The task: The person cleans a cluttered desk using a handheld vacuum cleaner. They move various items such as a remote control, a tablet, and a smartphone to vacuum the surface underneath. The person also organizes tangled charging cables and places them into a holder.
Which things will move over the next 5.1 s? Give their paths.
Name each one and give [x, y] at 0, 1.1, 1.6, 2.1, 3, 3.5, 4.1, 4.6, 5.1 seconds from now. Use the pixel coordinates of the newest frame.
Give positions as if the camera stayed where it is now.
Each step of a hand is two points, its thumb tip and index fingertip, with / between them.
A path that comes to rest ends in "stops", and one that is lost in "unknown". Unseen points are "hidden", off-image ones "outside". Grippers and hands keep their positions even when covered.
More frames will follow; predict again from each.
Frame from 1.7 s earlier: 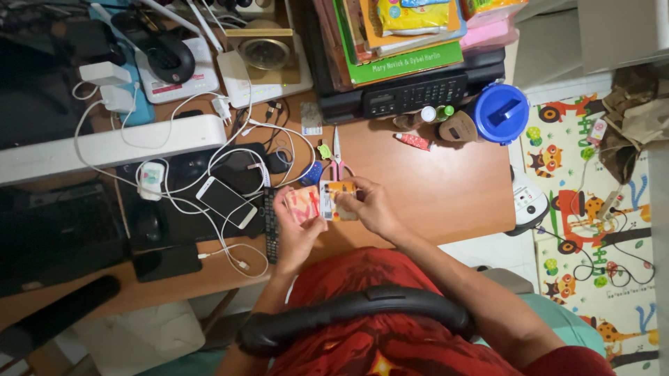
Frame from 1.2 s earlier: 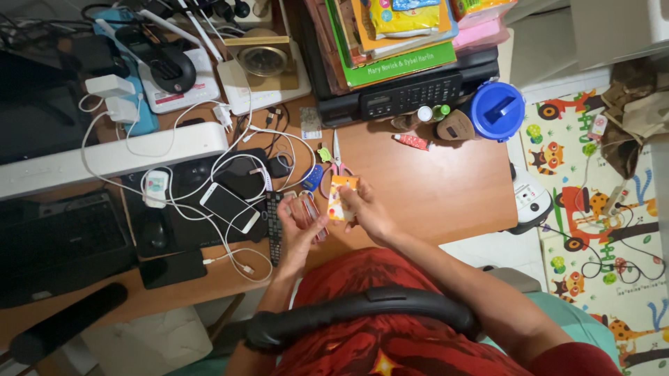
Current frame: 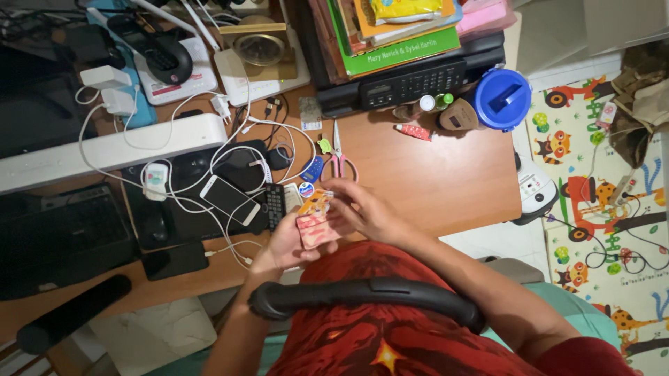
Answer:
pink patterned card holder: [318, 229] [324, 189] [365, 168] [363, 172] [349, 172] [335, 194] [339, 201] [338, 208] [326, 203]
small grey foil packet: [309, 113] [309, 113] [313, 114] [316, 116] [358, 154] [358, 168] [350, 182] [347, 191] [338, 193]
left hand: [307, 206]/[337, 214] [305, 174]/[334, 194] [321, 106]/[295, 76] [312, 116]/[297, 104] [319, 162]/[331, 147] [331, 192]/[326, 174] [334, 196]/[328, 180] [336, 199]/[331, 186] [339, 199]/[331, 192]
right hand: [335, 205]/[327, 188] [328, 206]/[320, 180] [359, 184]/[357, 167] [367, 172]/[360, 177] [358, 176]/[352, 174] [367, 175]/[375, 151] [360, 189]/[361, 181] [359, 200]/[354, 192] [343, 225]/[346, 198]

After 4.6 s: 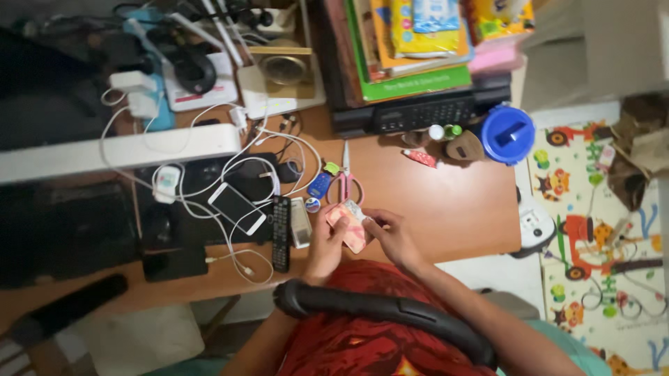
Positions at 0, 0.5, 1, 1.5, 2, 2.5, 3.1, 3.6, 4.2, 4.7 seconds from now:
pink patterned card holder: [346, 228] [335, 222] [355, 224] [427, 211] [455, 177] [394, 191] [456, 165] stops
black vacuum hose with nozzle: [387, 308] [387, 308] [387, 308] [387, 308] [502, 281] [447, 236] [466, 264] [398, 187] [386, 167] [385, 167]
pink-handled scissors: [346, 178] [346, 178] [346, 178] [346, 178] [346, 178] [346, 178] [346, 178] [331, 185] [324, 178] [300, 186]
small green clip: [331, 168] [331, 168] [331, 168] [331, 168] [331, 168] [331, 168] [331, 168] [319, 163] [329, 161] [347, 211]
blue dotted plastic piece: [320, 184] [320, 184] [320, 184] [320, 184] [320, 184] [320, 184] [320, 184] [304, 164] [308, 152] [308, 152]
left hand: [344, 219]/[340, 206] [347, 220]/[339, 212] [366, 220]/[353, 211] [415, 213]/[411, 198] [444, 179]/[440, 169] [371, 197]/[370, 190] [382, 188]/[373, 169] [338, 193]/[331, 177] [327, 185]/[327, 166] [343, 206]/[336, 187]
right hand: [366, 221]/[361, 214] [349, 245]/[353, 219] [358, 247]/[356, 220] [437, 219]/[435, 206] [560, 313]/[556, 314] [495, 249]/[494, 226] [500, 291]/[504, 269] [406, 217]/[413, 204] [381, 197]/[390, 179] [386, 192]/[397, 180]

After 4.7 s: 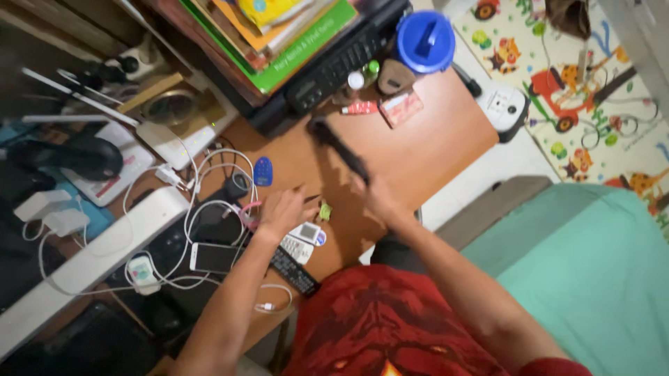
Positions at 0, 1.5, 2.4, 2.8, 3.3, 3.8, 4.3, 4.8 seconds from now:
black vacuum hose with nozzle: [341, 149] [512, 156] [557, 136] [510, 157] [524, 143] [509, 160] [465, 195] [510, 149]
pink-handled scissors: [270, 209] [352, 142] [402, 109] [409, 109] stops
small green clip: [324, 211] [384, 120] [373, 115] stops
blue dotted plastic piece: [263, 171] [263, 171] [263, 171] [263, 171] [281, 156] [384, 97] [373, 96] [373, 96]
slim white remote: [304, 232] [304, 232] [304, 232] [304, 232] [304, 232] [304, 232] [304, 232] [322, 190]
left hand: [318, 208]/[303, 193] [388, 121]/[388, 109] [429, 97]/[432, 90] [401, 147]/[397, 134] [296, 156]/[286, 140] [390, 108]/[390, 92] [331, 194]/[312, 186] [332, 199]/[307, 179]
right hand: [349, 177]/[355, 160] [497, 195]/[500, 176] [532, 175]/[535, 162] [502, 190]/[504, 174] [503, 191]/[508, 178] [495, 198]/[499, 183] [477, 218]/[476, 198] [486, 184]/[491, 173]

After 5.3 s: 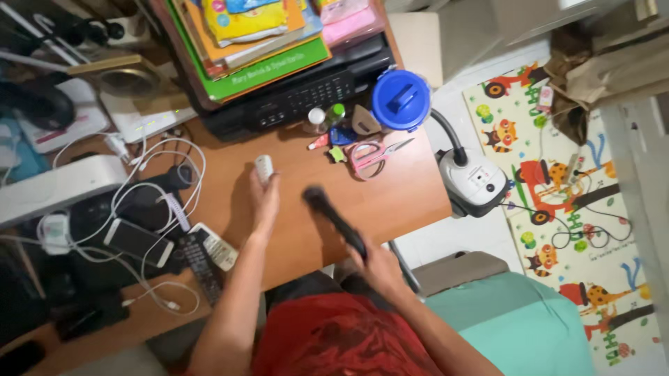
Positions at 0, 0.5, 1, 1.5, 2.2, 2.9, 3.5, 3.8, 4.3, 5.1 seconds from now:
black vacuum hose with nozzle: [337, 221] [272, 215] [381, 257] [358, 246] [338, 249] [282, 255] [297, 239] [364, 231] [372, 230] [369, 252]
slim white remote: [264, 170] [202, 221] [301, 159] [304, 150] stops
cream remote with display and buttons: [214, 247] [214, 247] [214, 247] [227, 252] [270, 164] [287, 153] stops
long black remote: [202, 268] [202, 268] [202, 268] [202, 268] [202, 268] [208, 274] [226, 210] [265, 176] [277, 173] [278, 171]
left hand: [276, 174]/[261, 163] [217, 225]/[204, 211] [297, 165]/[308, 165] [227, 252]/[241, 240] [269, 184]/[283, 176] [216, 289]/[201, 255] [232, 204]/[206, 184] [276, 163]/[244, 148] [277, 169]/[258, 150] [243, 237]/[255, 228]
right hand: [348, 249]/[355, 225] [289, 232]/[297, 217] [387, 285]/[400, 275] [350, 276]/[366, 263] [336, 276]/[353, 266] [298, 286]/[309, 263] [314, 263]/[322, 248] [363, 262]/[379, 249] [385, 259]/[398, 247] [378, 285]/[385, 265]

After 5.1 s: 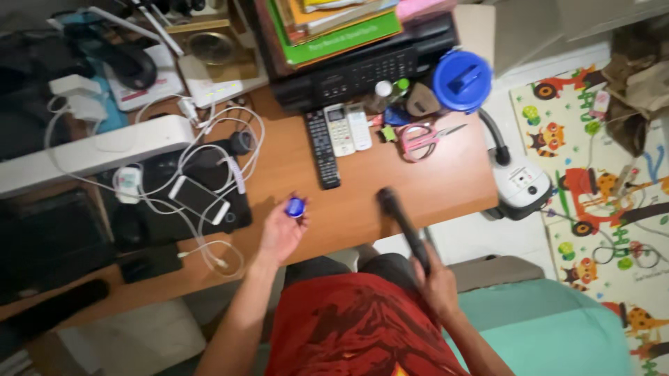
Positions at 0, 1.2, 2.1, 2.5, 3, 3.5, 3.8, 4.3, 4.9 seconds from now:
black vacuum hose with nozzle: [406, 228] [470, 219] [332, 233] [289, 240] [279, 249] [300, 250] [324, 244] [416, 237] [427, 227]
small round blue and white tin: [296, 207] [387, 153] [386, 141] stops
left hand: [285, 202]/[296, 195] [391, 156]/[394, 147] [227, 261]/[221, 253] [205, 222]/[217, 200] [211, 227]/[219, 200] [234, 215]/[234, 213] [268, 207]/[268, 200] [289, 169]/[290, 165] [243, 125]/[241, 123]
right hand: [413, 260]/[421, 242] [455, 247]/[469, 236] [345, 268]/[348, 245] [300, 264]/[312, 251] [281, 281]/[298, 261] [299, 281]/[317, 262] [325, 277]/[341, 258] [420, 269]/[432, 252] [434, 259]/[444, 243]

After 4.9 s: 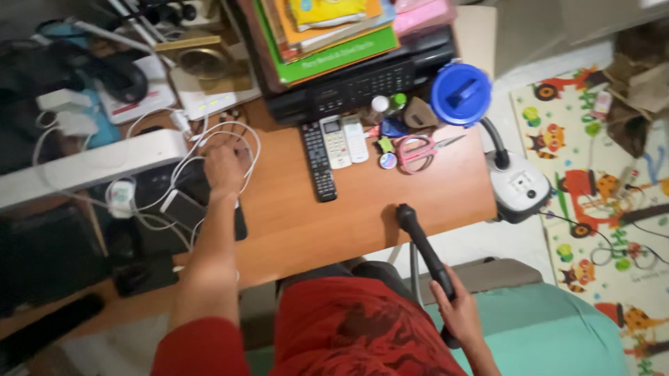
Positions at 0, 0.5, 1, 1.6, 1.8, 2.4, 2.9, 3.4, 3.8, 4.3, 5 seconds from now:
black vacuum hose with nozzle: [426, 251] [436, 258] [446, 262] [379, 248] [355, 246] [228, 253] [258, 244] [365, 252] [438, 267] [478, 259] [478, 256]
lilac watch strap: [232, 194] [232, 194] [232, 194] [207, 176] [191, 184] [182, 265] [213, 257] [293, 225] [355, 200] [375, 170] [376, 161]
small round dark watch: [240, 155] [406, 141] stops
left hand: [242, 149]/[240, 146] [406, 149]/[404, 144] [373, 157]/[378, 143] [203, 182]/[204, 176] [178, 184]/[175, 185] [185, 238]/[199, 228] [201, 237]/[214, 220] [229, 235]/[245, 215] [353, 212]/[373, 192] [366, 192]/[369, 173] [375, 182]/[376, 164]
right hand: [434, 284]/[443, 266] [442, 292]/[451, 276] [452, 295]/[462, 278] [385, 283]/[398, 262] [357, 282]/[371, 261] [251, 293]/[259, 255] [278, 285]/[288, 251] [368, 289]/[387, 272] [440, 305]/[452, 292] [484, 297]/[495, 283] [488, 294]/[495, 278]

